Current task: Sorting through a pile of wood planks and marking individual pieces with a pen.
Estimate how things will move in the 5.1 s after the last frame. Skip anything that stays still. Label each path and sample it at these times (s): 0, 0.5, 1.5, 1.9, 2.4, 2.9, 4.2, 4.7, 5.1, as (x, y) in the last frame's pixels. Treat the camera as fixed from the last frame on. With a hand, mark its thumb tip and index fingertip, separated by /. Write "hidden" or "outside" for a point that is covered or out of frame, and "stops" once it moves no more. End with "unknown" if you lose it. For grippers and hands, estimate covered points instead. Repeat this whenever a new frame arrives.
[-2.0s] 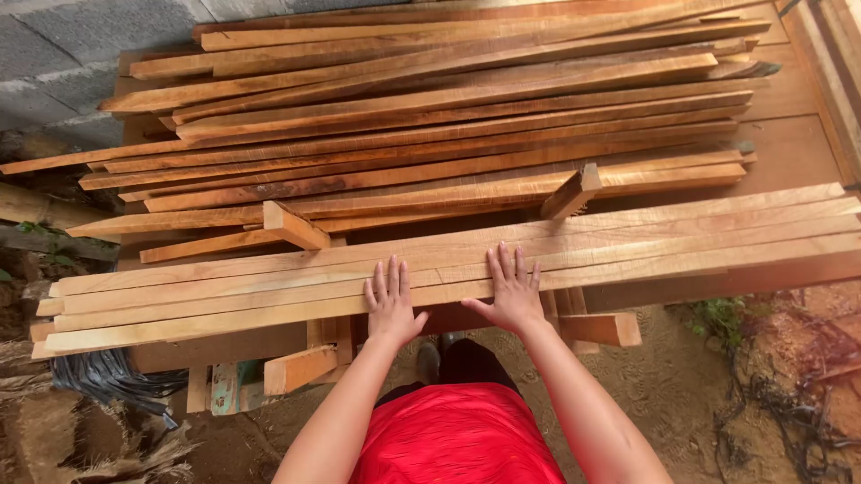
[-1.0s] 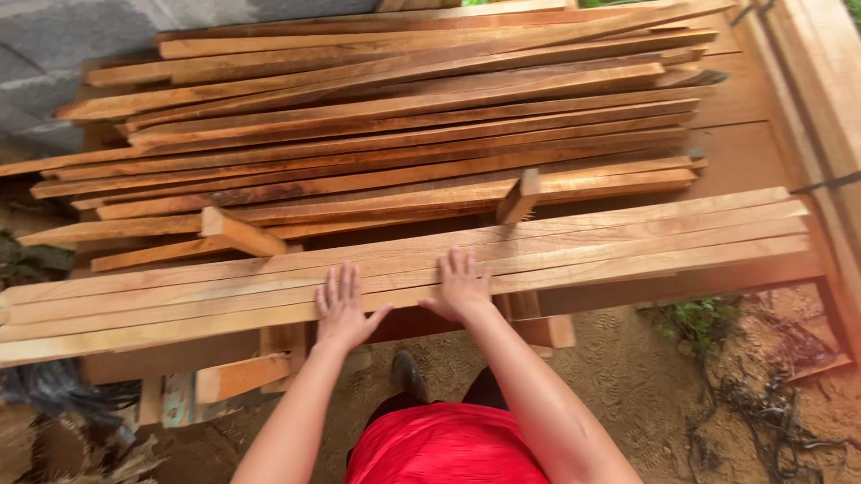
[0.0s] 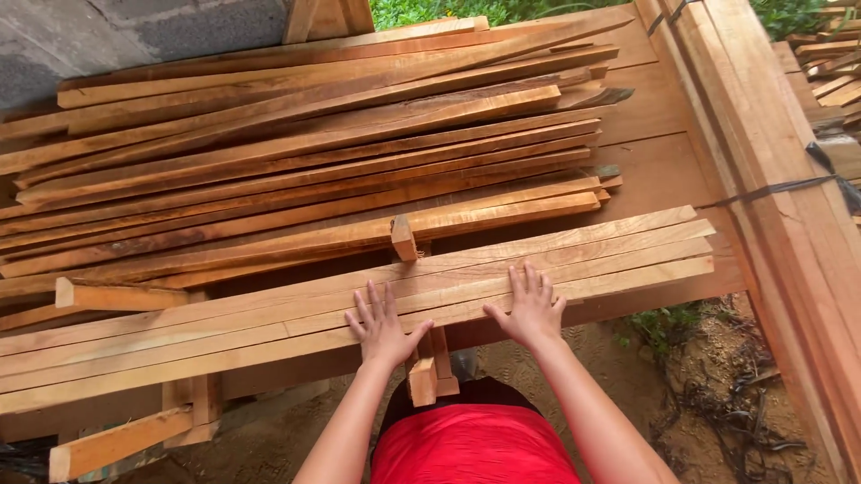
long pale wooden plank: (357, 335) (357, 335) (357, 335) (357, 335) (357, 335) (421, 323) (377, 339) stops
long pale wooden plank: (357, 316) (357, 316) (357, 316) (357, 316) (357, 316) (357, 316) (357, 316) (428, 308) (411, 310)
left hand: (432, 325)/(384, 281) (427, 325)/(380, 283) (533, 289)/(481, 245) (547, 286)/(499, 251) (545, 291)/(498, 255) (542, 287)/(504, 252) (538, 286)/(502, 256) (542, 286)/(506, 255) (547, 288)/(505, 255)
right hand: (486, 307)/(515, 265) (481, 308)/(509, 268) (672, 287)/(695, 262) (685, 286)/(684, 273) (693, 279)/(684, 269) (672, 295)/(684, 271) (689, 259)/(687, 248) (686, 275)/(683, 256) (638, 283)/(629, 264)

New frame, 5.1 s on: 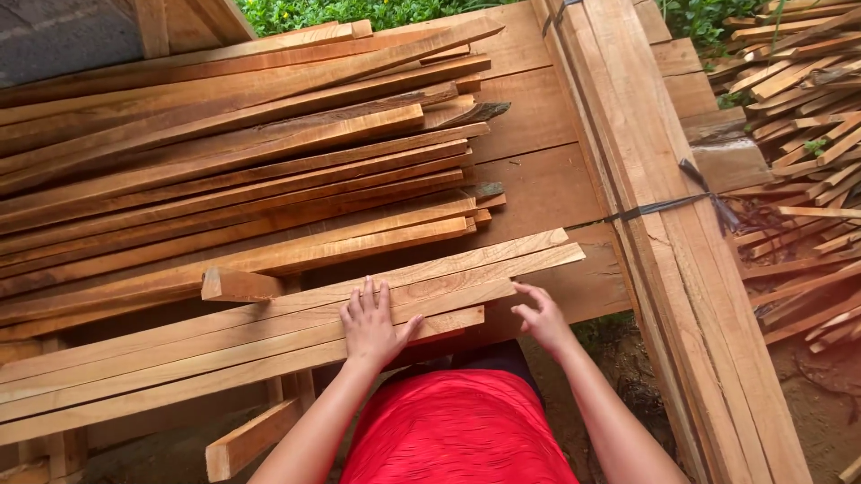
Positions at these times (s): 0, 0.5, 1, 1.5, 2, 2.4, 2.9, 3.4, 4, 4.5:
long pale plank with angled tip: (289, 324) (289, 324) (292, 318) (289, 325) (264, 331) (246, 334) stops
long pale wooden plank: (285, 305) (285, 305) (285, 305) (285, 305) (285, 305) (285, 305) (285, 305) (295, 295) (233, 317) (239, 314)
left hand: (419, 316)/(380, 281) (424, 318)/(380, 281) (427, 320)/(383, 278) (432, 328)/(385, 278) (432, 329)/(384, 278) (431, 328)/(383, 278) (431, 328)/(382, 278) (432, 329)/(383, 274) (429, 332)/(380, 272) (414, 275)/(388, 272)
right hand: (516, 308)/(513, 286) (492, 318)/(484, 297) (581, 254)/(585, 246) (557, 263)/(554, 254) (511, 287)/(512, 269) (480, 295)/(476, 275) (560, 256)/(574, 240) (560, 257)/(573, 234) (462, 281)/(459, 272) (492, 258)/(492, 262)

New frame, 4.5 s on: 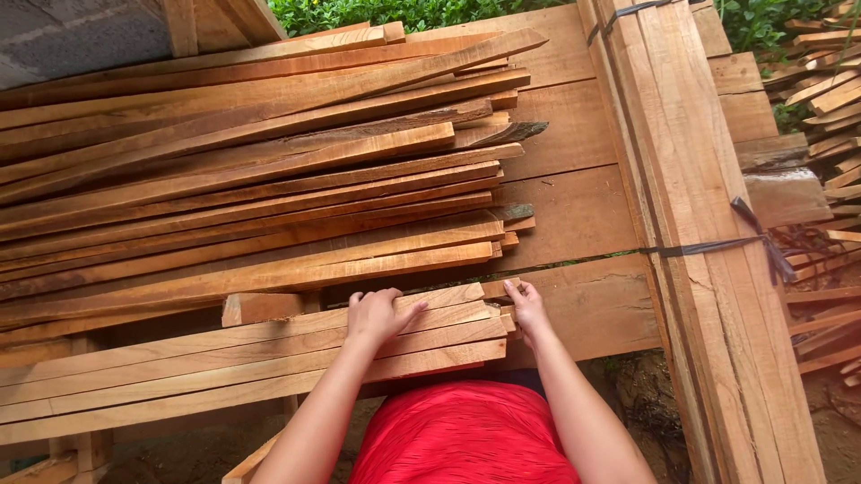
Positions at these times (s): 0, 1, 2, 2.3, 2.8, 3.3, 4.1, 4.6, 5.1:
long pale wooden plank: (242, 335) (242, 335) (247, 333) (257, 333) (262, 329) (252, 327) (260, 334) (259, 333) (253, 336)
left hand: (425, 305)/(398, 296) (441, 290)/(427, 286) (452, 287)/(430, 281) (494, 287)/(478, 285) (496, 280)/(482, 283) (496, 281)/(484, 285) (494, 284)/(480, 283) (494, 285)/(482, 282) (497, 283)/(484, 275)
right hand: (507, 281)/(506, 284) (508, 304)/(525, 278) (531, 271)/(508, 277) (532, 250)/(488, 273) (530, 245)/(491, 275) (530, 246)/(493, 272) (522, 248)/(491, 273) (528, 247)/(496, 271) (540, 251)/(505, 267)

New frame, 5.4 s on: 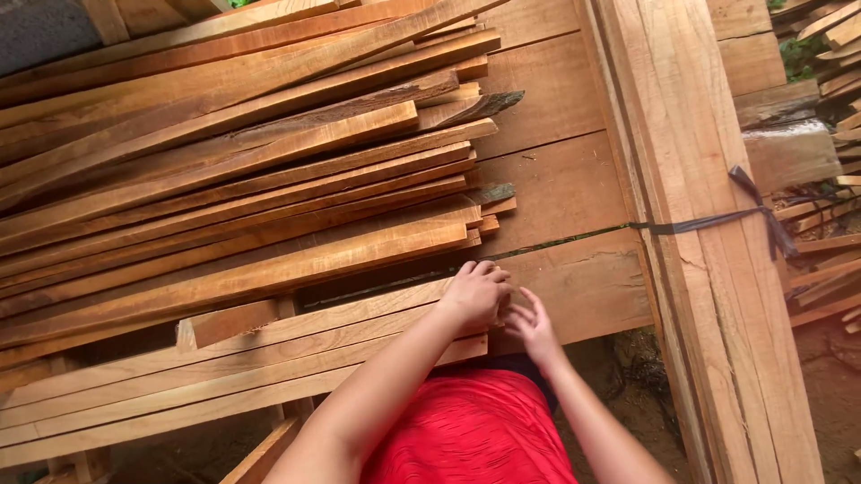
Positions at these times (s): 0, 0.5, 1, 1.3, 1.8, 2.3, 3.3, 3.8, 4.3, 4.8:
long pale wooden plank: (242, 401) (242, 401) (242, 401) (242, 401) (242, 401) (242, 401) (227, 412) (242, 410) (253, 410) (234, 421)
left hand: (501, 319)/(510, 291) (500, 311)/(510, 298) (497, 312)/(510, 295) (490, 318)/(502, 293) (489, 311)/(503, 252) (439, 387)/(424, 315) (432, 382)/(432, 316) (429, 381)/(428, 315) (432, 378)/(430, 314) (439, 387)/(431, 316)
right hand: (512, 314)/(521, 289) (495, 321)/(504, 289) (541, 285)/(509, 287) (543, 268)/(492, 273) (517, 253)/(475, 258) (526, 299)/(522, 297) (445, 365)/(438, 354) (482, 355)/(512, 319) (518, 346)/(519, 324) (489, 370)/(489, 333)

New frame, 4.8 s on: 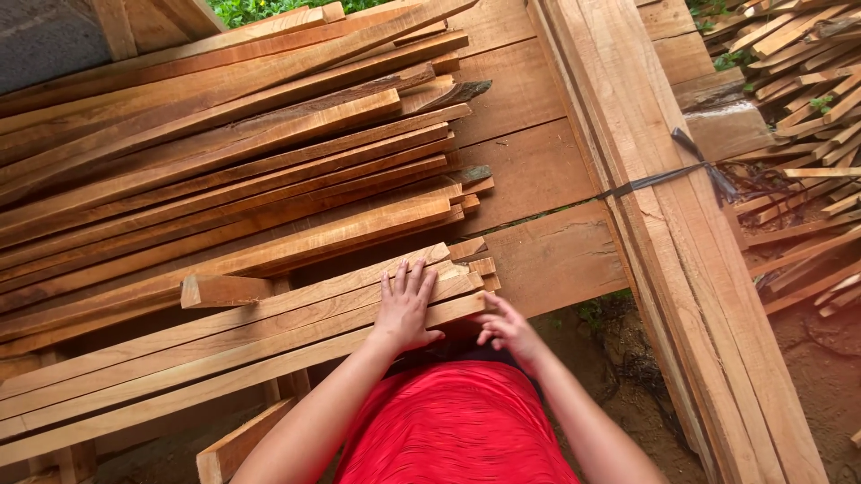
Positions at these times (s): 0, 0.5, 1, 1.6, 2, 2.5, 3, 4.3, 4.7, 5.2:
long pale wooden plank: (229, 319) (229, 319) (229, 319) (229, 319) (229, 319) (229, 319) (229, 319) (221, 315) (211, 318) (211, 318)
left hand: (440, 336)/(430, 269) (434, 332)/(432, 266) (436, 332)/(431, 268) (436, 332)/(429, 268) (434, 334)/(426, 269) (426, 271)/(401, 246) (424, 273)/(405, 250) (421, 273)/(402, 255) (439, 330)/(412, 249) (418, 338)/(407, 258)
right hand: (487, 322)/(485, 292) (481, 305)/(497, 270) (490, 300)/(496, 271) (497, 288)/(496, 273) (500, 246)/(488, 248) (482, 239)/(472, 242) (458, 263)/(457, 256) (469, 260)/(475, 253) (449, 318)/(457, 253) (443, 335)/(438, 258)

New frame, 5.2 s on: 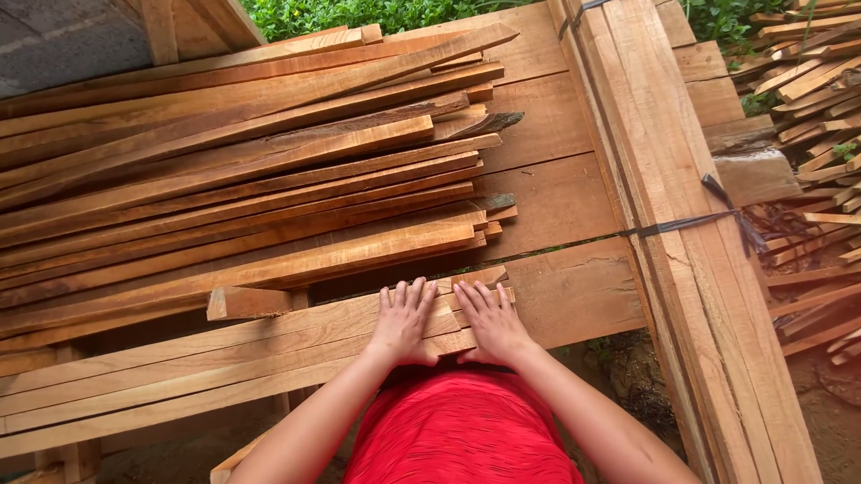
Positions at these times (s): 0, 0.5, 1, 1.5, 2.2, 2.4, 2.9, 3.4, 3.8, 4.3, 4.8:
long pale plank with angled tip: (231, 354) (231, 354) (231, 354) (231, 354) (237, 348) (239, 346) (232, 348) (248, 345) (262, 337) (273, 331) (280, 345)
long pale wooden plank: (229, 335) (229, 335) (229, 335) (229, 335) (236, 328) (237, 327) (232, 330) (244, 331) (257, 326) (271, 325) (271, 325)
left hand: (434, 363)/(430, 281) (441, 366)/(426, 279) (449, 289)/(433, 281) (448, 291)/(435, 280) (446, 288)/(436, 278) (446, 289)/(436, 277) (439, 322)/(418, 282) (436, 324)/(416, 285) (435, 321)/(417, 288) (437, 315)/(415, 279) (465, 365)/(449, 284)
right hand: (459, 363)/(461, 285) (447, 364)/(444, 279) (481, 302)/(495, 291) (474, 300)/(490, 296) (445, 273)/(460, 282) (444, 274)/(459, 283) (441, 268)/(459, 287) (474, 262)/(485, 288) (508, 252)/(517, 270) (552, 245)/(552, 260) (506, 325)/(506, 324)

